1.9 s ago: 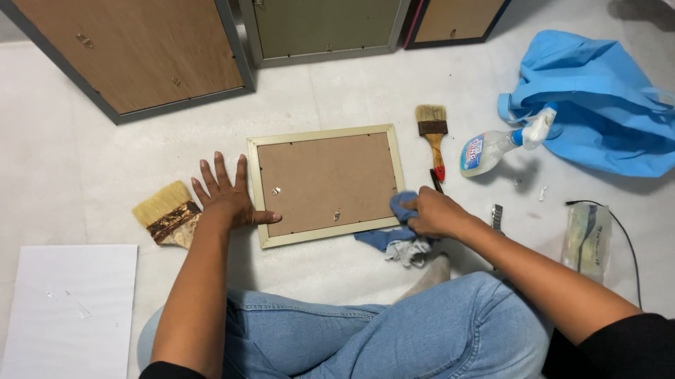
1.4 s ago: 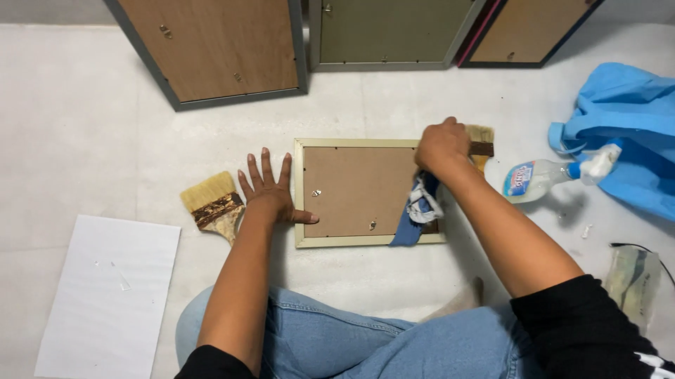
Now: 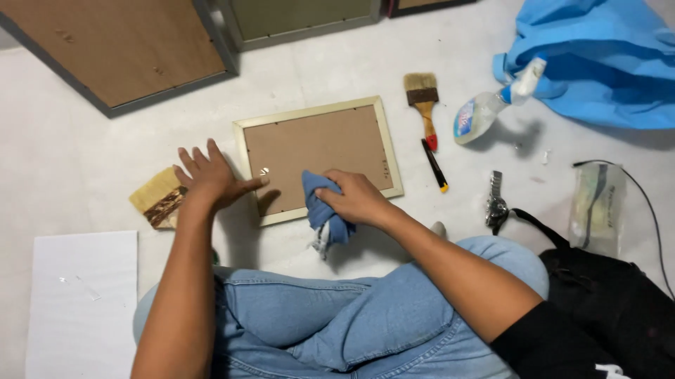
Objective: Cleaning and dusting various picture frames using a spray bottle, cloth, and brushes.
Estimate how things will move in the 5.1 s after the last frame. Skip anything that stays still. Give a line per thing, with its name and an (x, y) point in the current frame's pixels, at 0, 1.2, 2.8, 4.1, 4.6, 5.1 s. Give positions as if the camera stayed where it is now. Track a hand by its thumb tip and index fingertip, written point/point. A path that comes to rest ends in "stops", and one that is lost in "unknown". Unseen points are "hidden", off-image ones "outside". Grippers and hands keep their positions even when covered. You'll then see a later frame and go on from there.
blue and grey cleaning cloth: (325, 211) (236, 167) (345, 170) (186, 103) (191, 141) (191, 141)
wide paintbrush with green-tipped handle: (167, 206) (167, 206) (167, 206) (167, 206) (183, 200) (180, 185)
left hand: (265, 181)/(211, 142) (233, 198)/(238, 160) (373, 144)/(363, 136) (190, 123)/(184, 81) (209, 207)/(182, 217) (189, 186)/(185, 201)
right hand: (318, 195)/(317, 184) (343, 233)/(332, 202) (316, 246)/(319, 226) (367, 163)/(370, 167) (360, 157)/(363, 146) (360, 154)/(357, 140)

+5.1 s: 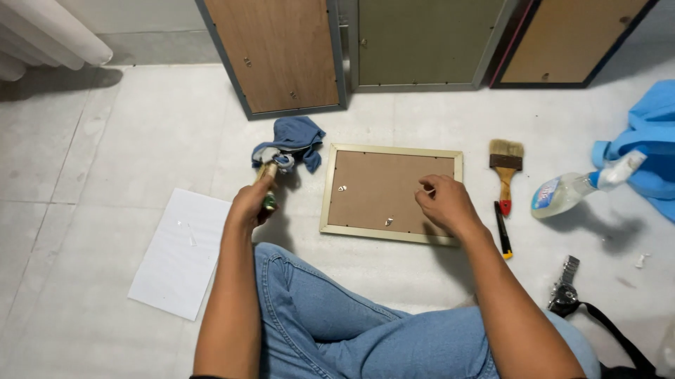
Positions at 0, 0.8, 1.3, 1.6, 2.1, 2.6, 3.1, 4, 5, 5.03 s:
wide paintbrush with green-tipped handle: (270, 181) (405, 181) (387, 211) (369, 220) (428, 207) (465, 217) (453, 188) (337, 212) (389, 147) (379, 149)
left hand: (277, 183)/(269, 194) (342, 176)/(340, 182) (331, 185)/(313, 176) (333, 190)/(317, 184) (333, 189)/(320, 190) (332, 180)/(318, 185) (329, 168)/(321, 175) (317, 158)/(318, 161) (334, 181)/(327, 159) (336, 182)/(328, 159)
right hand: (421, 194)/(422, 183) (406, 192)/(403, 183) (390, 208)/(388, 201) (380, 216)/(377, 209) (442, 200)/(440, 196) (467, 201)/(466, 203) (448, 169)/(448, 172) (328, 214)/(327, 209) (391, 143)/(395, 139) (382, 143)/(386, 140)

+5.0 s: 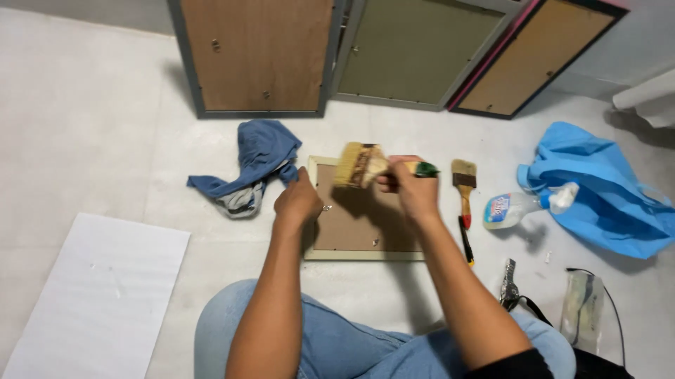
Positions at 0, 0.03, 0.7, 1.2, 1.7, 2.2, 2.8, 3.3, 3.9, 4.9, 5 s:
lime green picture frame with cream back: (368, 211) (368, 211) (368, 211) (368, 211) (375, 210) (389, 205) (398, 211) (406, 202) (408, 120) (286, 78) (284, 69)
blue and grey cleaning cloth: (253, 168) (253, 168) (253, 168) (253, 168) (253, 168) (253, 168) (253, 168) (253, 168) (290, 190) (317, 200) (318, 200)
wide paintbrush with green-tipped handle: (373, 166) (363, 167) (453, 268) (409, 289) (407, 296) stops
left hand: (314, 198)/(300, 173) (316, 200)/(301, 173) (319, 197)/(299, 184) (318, 197)/(304, 195) (325, 190)/(303, 193) (328, 179)/(308, 193) (327, 171)/(319, 186) (329, 164)/(326, 183) (309, 199)/(304, 199) (339, 200)/(329, 201) (338, 201)/(330, 202)
right hand: (393, 166)/(392, 162) (383, 165)/(382, 161) (446, 281)/(426, 264) (384, 300)/(374, 270) (420, 221)/(433, 212) (449, 201)/(449, 194) (480, 231)/(469, 200) (480, 221)/(465, 205) (489, 97)/(492, 92) (305, 52)/(307, 44) (300, 40)/(301, 30)

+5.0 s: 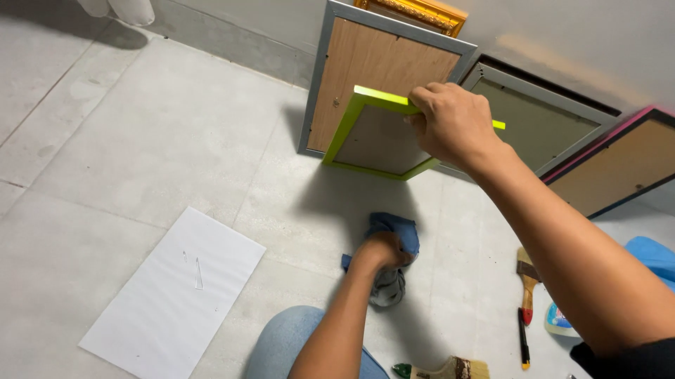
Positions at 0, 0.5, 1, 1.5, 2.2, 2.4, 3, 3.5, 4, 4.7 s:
lime green picture frame with cream back: (392, 135) (388, 109) (392, 106) (394, 117) stops
blue and grey cleaning cloth: (388, 255) (385, 253) (388, 256) (387, 259) (360, 205) (357, 206) (354, 217) stops
pink picture frame with black back: (620, 166) (620, 166) (620, 166) (620, 166) (620, 166) (620, 166) (620, 166) (618, 180) (610, 176) (578, 206)
left hand: (408, 260)/(396, 259) (407, 260)/(395, 255) (408, 264)/(397, 240) (395, 252)/(389, 242) (402, 246)/(395, 219) (398, 254)/(394, 228) (553, 260)/(543, 235) (599, 197)/(565, 173) (607, 172)/(590, 178) (538, 211)/(532, 219)
right hand: (419, 117)/(423, 110) (408, 77)/(411, 40) (404, 91)/(413, 27) (435, 281)/(436, 241) (460, 324)/(460, 305) (458, 324)/(456, 303) (459, 336)/(456, 320) (397, 324)/(395, 305) (349, 327)/(350, 325) (477, 341)/(474, 345)

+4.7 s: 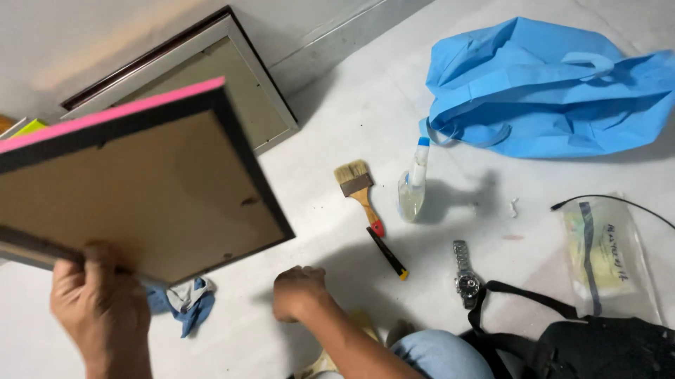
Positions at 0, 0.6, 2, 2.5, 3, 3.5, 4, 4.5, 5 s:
blue and grey cleaning cloth: (185, 302) (185, 302) (185, 302) (185, 302) (185, 302) (185, 302) (185, 302) (153, 273) (151, 279)
pink picture frame with black back: (137, 195) (198, 271) (237, 304) (264, 296) (269, 290) (266, 274) (264, 278) (272, 278) (272, 278)
left hand: (97, 243)/(100, 253) (157, 282)/(158, 282) (218, 282)/(205, 268) (167, 297)/(163, 320) (208, 298)/(199, 333) (203, 282)/(197, 293) (195, 283)/(195, 287) (199, 301)/(188, 285) (195, 298)/(190, 302)
right hand: (291, 304)/(298, 306) (250, 244)/(251, 246) (264, 272)/(297, 230) (290, 250)/(322, 239) (302, 243)/(335, 235) (300, 245)/(335, 233) (296, 254)/(335, 239) (285, 305)/(302, 289) (317, 359)/(316, 352)

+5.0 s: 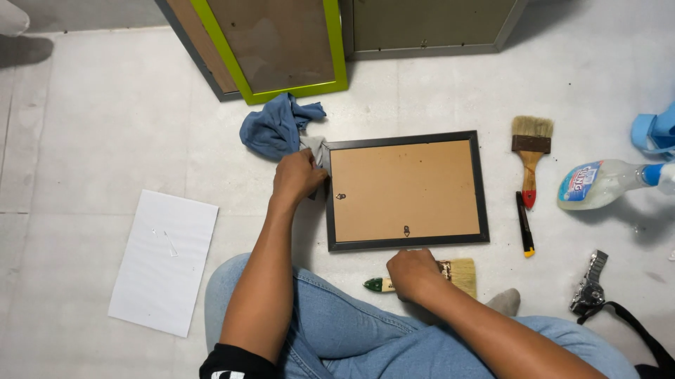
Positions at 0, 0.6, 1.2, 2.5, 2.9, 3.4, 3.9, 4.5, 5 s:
wide paintbrush with green-tipped handle: (435, 279) (417, 289) (389, 229) (417, 215) (422, 175) (372, 165) (501, 158) (513, 167) (506, 221)
left hand: (321, 172)/(312, 172) (278, 137)/(236, 121) (350, 212)/(300, 174) (346, 191)/(303, 174) (352, 214)/(305, 173) (352, 218)/(307, 173) (352, 212)/(306, 171) (352, 213)/(301, 173) (352, 214)/(299, 173)
right hand: (406, 282)/(404, 275) (397, 282)/(405, 271) (401, 219)/(403, 215) (431, 213)/(427, 201) (430, 181)/(429, 174) (386, 162)/(385, 157) (510, 161)/(509, 153) (521, 148)/(519, 149) (504, 210)/(501, 214)

